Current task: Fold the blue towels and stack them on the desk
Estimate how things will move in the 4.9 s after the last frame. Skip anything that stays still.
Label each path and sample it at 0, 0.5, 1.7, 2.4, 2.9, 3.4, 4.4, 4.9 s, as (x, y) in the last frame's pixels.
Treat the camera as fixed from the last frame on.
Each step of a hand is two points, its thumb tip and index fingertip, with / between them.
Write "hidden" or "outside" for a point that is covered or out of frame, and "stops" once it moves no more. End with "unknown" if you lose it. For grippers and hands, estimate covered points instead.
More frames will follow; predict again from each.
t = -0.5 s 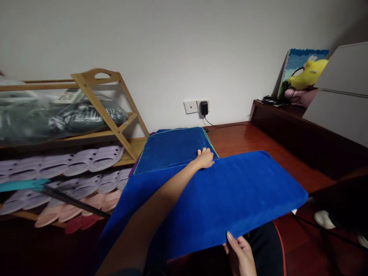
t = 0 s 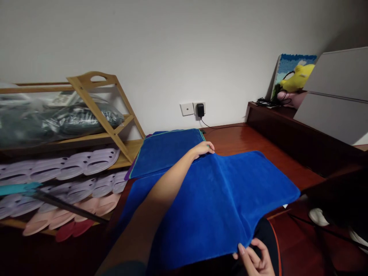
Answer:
bright blue towel: (219, 201) (230, 197) (256, 148) (246, 119) (245, 115) (241, 111) (234, 175) (235, 181)
left hand: (215, 154)/(215, 151) (224, 148)/(228, 144) (220, 104)/(221, 103) (215, 90)/(218, 88) (217, 90)/(217, 87) (213, 91)/(213, 88) (192, 196)/(196, 197) (187, 202)/(193, 204)

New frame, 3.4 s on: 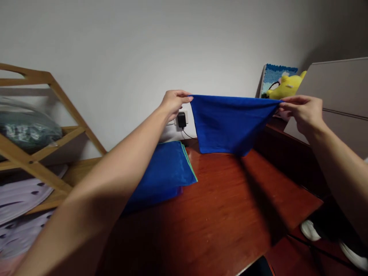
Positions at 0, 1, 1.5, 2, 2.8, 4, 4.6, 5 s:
bright blue towel: (229, 124) (220, 236) (223, 246) (230, 236) stops
left hand: (193, 100)/(192, 97) (158, 264)/(165, 264) outside outside (218, 175)/(215, 163) (228, 185)/(223, 171) (221, 228)/(222, 200) (228, 224)/(226, 196)

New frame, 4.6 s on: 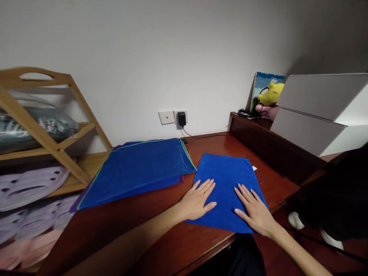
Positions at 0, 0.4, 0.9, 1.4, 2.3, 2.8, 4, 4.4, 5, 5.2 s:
bright blue towel: (225, 192) (225, 192) (225, 192) (225, 194) (223, 187) (205, 180) (37, 197) (29, 178) (98, 158) (113, 160)
left hand: (216, 205)/(217, 185) (221, 201)/(220, 182) (217, 172)/(218, 165) (210, 158)/(208, 155) (202, 141)/(199, 142) (178, 131)/(176, 129) (42, 109)/(39, 111) (24, 97)/(18, 101) (66, 106)/(57, 108) (83, 111)/(77, 116)
right hand: (237, 215)/(235, 191) (237, 170)/(237, 160) (244, 161)/(246, 154) (245, 163)/(246, 162) (251, 148)/(250, 150) (244, 137)/(243, 138) (184, 115)/(188, 118) (172, 107)/(178, 112) (168, 107)/(173, 108) (168, 111)/(172, 113)

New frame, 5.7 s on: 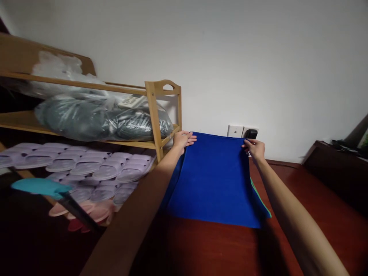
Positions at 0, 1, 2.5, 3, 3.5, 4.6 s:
bright blue towel: (214, 181) (213, 190) (213, 190) (213, 190) (213, 190) (216, 190)
left hand: (195, 132)/(191, 134) (203, 157)/(198, 151) (188, 197)/(188, 182) (186, 240)/(188, 214) outside (201, 239)/(197, 232)
right hand: (244, 139)/(244, 140) (224, 161)/(226, 154) (238, 203)/(239, 185) (251, 244)/(248, 209) (241, 241)/(227, 221) (247, 237)/(230, 217)

